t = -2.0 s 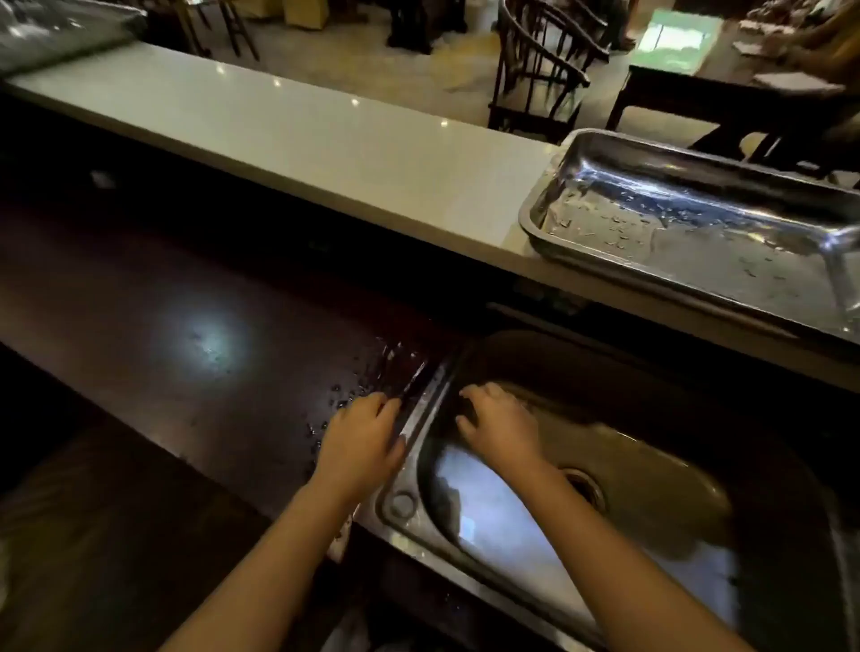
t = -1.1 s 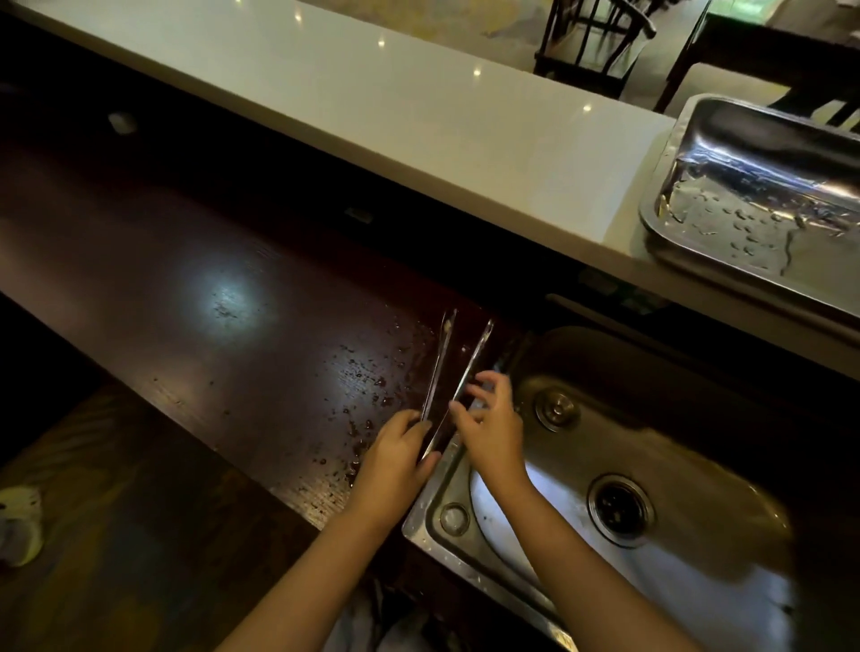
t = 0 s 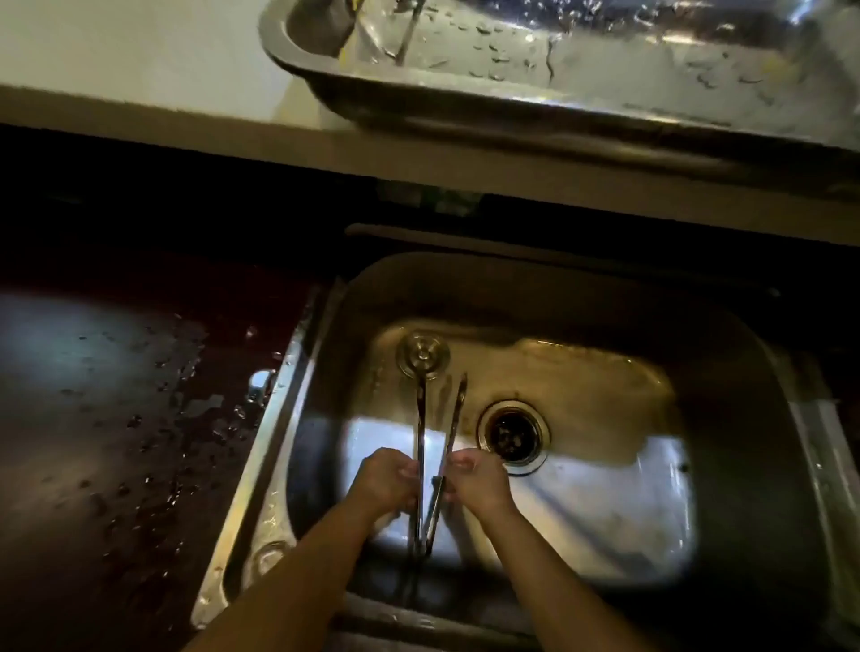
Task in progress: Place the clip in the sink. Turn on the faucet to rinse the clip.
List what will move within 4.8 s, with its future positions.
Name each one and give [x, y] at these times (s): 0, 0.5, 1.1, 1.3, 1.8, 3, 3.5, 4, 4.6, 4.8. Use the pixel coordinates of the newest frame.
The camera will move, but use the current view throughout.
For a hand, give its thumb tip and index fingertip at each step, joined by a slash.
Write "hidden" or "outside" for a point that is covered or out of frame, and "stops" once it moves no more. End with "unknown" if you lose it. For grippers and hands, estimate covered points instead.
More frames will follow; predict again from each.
metal tongs: [435, 460] [450, 464] [462, 458] [462, 458] [462, 458] [462, 458] [450, 459] [464, 452] [605, 506] [667, 542]
left hand: [411, 489]/[421, 493] [433, 491]/[432, 482] [449, 489]/[441, 467] [510, 495]/[502, 457] [579, 580]/[568, 508] [534, 542]/[527, 499] [437, 467]/[424, 448] [456, 463]/[457, 459] [588, 516]/[599, 531] [638, 538]/[651, 557]
right hand: [440, 468]/[436, 469] [457, 475]/[460, 471] [470, 478]/[469, 471] [524, 487]/[525, 460] outside [588, 543]/[584, 542] [453, 461]/[461, 453] [470, 465]/[470, 461] [585, 568]/[576, 497] [635, 622]/[617, 540]

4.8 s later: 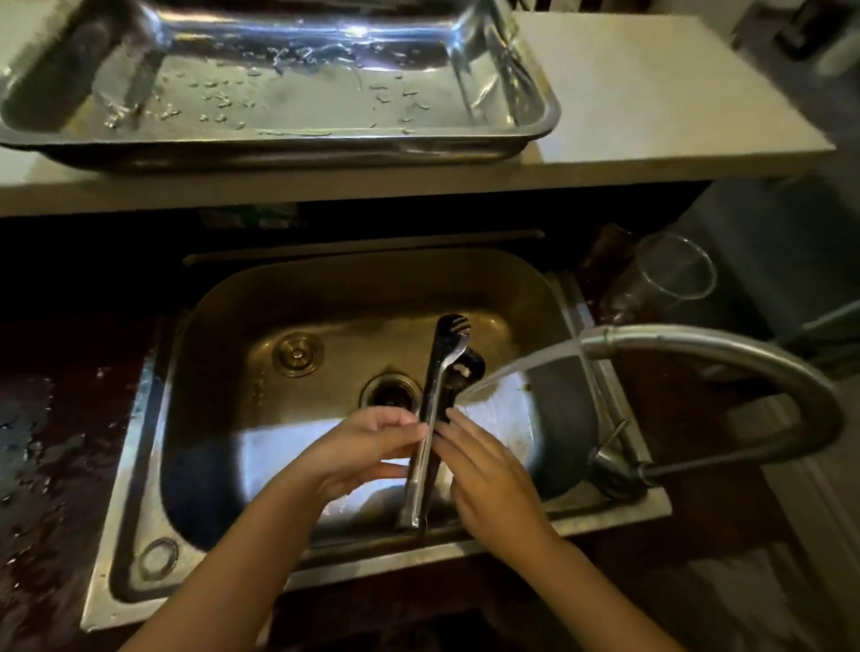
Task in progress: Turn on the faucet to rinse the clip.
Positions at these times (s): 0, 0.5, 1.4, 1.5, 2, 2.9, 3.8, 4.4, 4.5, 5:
metal tongs: [431, 419] [454, 410] [473, 389] [473, 390] [479, 410] [468, 416] [463, 447] [439, 440] [439, 438] [462, 419]
left hand: [427, 428]/[434, 437] [449, 405]/[456, 415] [455, 401]/[461, 406] [454, 402]/[461, 405] [468, 412]/[486, 421] [422, 477]/[425, 429] [435, 477]/[447, 484] [404, 456]/[420, 467] [408, 454]/[426, 465] [435, 431]/[455, 444]
right hand: [455, 494]/[429, 440] [477, 436]/[460, 387] [502, 438]/[467, 399] [530, 397]/[496, 356] [542, 377]/[529, 340] [514, 390]/[505, 384] [471, 409]/[488, 381] [497, 413]/[464, 386] [499, 410]/[468, 387] [496, 443]/[457, 420]

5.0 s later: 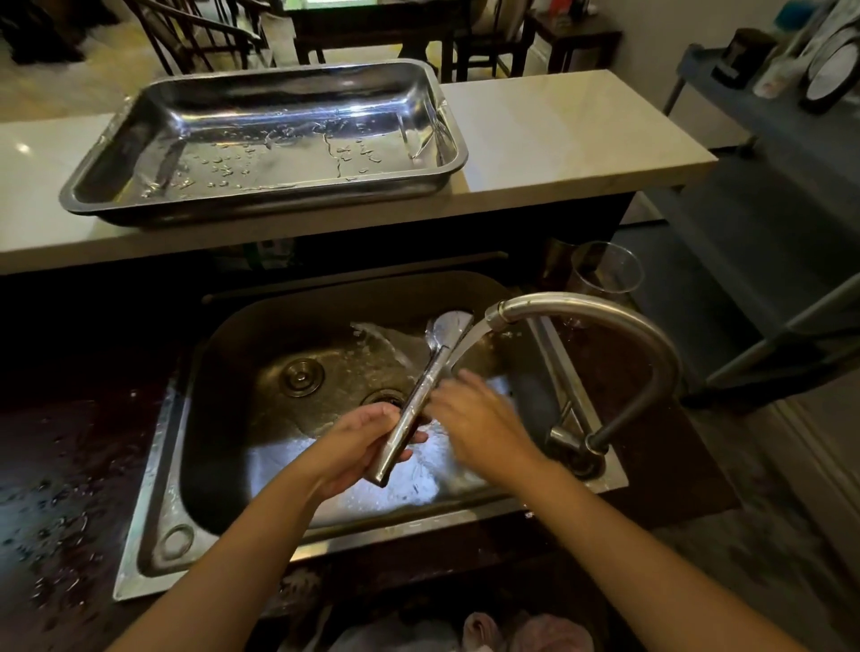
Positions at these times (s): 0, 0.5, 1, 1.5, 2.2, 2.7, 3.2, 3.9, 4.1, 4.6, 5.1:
metal tongs: [419, 399] [429, 371] [445, 387] [420, 443] [411, 422] [415, 402] [419, 424] [458, 368] [457, 376] [461, 366] [455, 387]
left hand: [400, 413]/[418, 423] [416, 392]/[441, 397] [436, 403]/[442, 403] [404, 468]/[417, 473] [394, 461]/[397, 445] [390, 440]/[390, 412] [408, 444]/[415, 432] [450, 381]/[458, 393] [429, 412]/[442, 422] [421, 414]/[432, 419] [410, 439]/[419, 408]
right hand: [457, 425]/[421, 406] [451, 458]/[414, 447] [435, 371]/[429, 379] [432, 381]/[452, 375] [482, 339]/[462, 357] [445, 366]/[445, 364] [465, 336]/[462, 351] [508, 303]/[514, 309] [511, 327]/[511, 327] [519, 297]/[514, 301] [488, 341]/[513, 347]

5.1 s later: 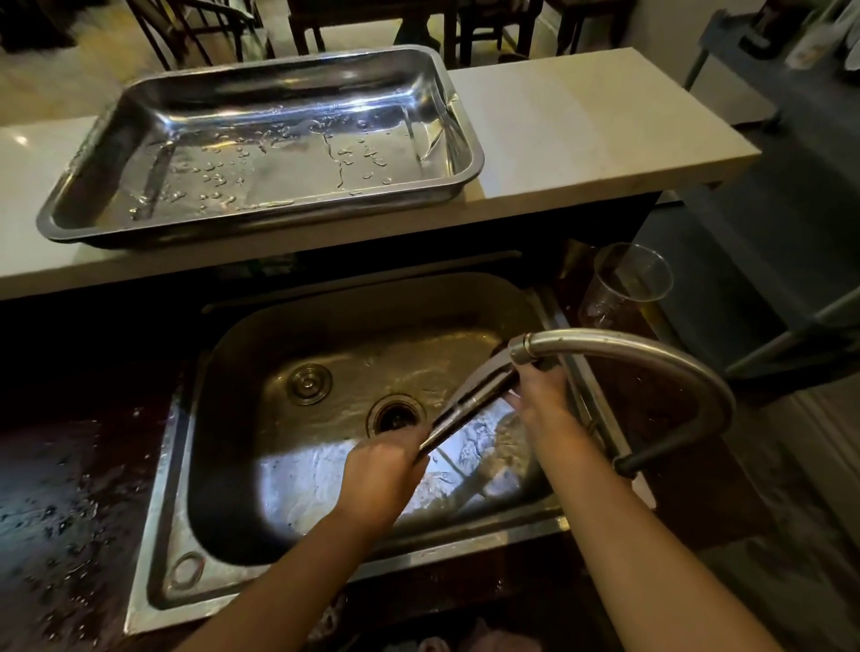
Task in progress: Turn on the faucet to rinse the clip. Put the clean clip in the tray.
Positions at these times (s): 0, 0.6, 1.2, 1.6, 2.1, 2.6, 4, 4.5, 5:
metal tongs: [470, 403] [439, 428] [455, 415] [469, 392] [462, 373] [459, 372] [378, 447] [357, 478] [337, 414]
left hand: [424, 462]/[433, 429] [456, 412]/[461, 413] [430, 446]/[439, 459] [442, 433]/[456, 434] [461, 406]/[473, 410] [461, 396]/[472, 401] [366, 435]/[369, 449] [349, 479]/[351, 490] [320, 432]/[330, 416]
right hand: [504, 354]/[530, 356] [478, 375]/[477, 361] [504, 367]/[502, 354] [512, 342]/[516, 330] [533, 458]/[540, 415] [542, 447]/[567, 398] [388, 437]/[392, 445] [364, 474]/[366, 481] [342, 433]/[346, 401]

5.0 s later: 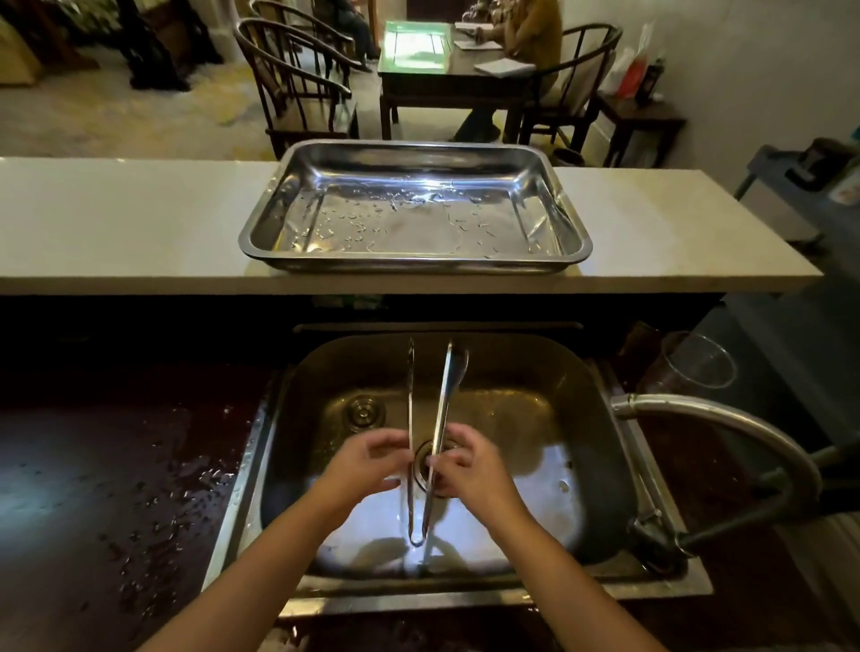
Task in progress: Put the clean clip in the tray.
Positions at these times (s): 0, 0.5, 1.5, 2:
metal tongs: [427, 441] [412, 234] [416, 201] [420, 215]
left hand: [413, 454]/[421, 441] [390, 298]/[397, 250] [407, 197]/[408, 199] [409, 219]/[408, 223]
right hand: [429, 459]/[433, 431] [419, 300]/[430, 238] [425, 200]/[429, 196] [430, 222]/[433, 220]

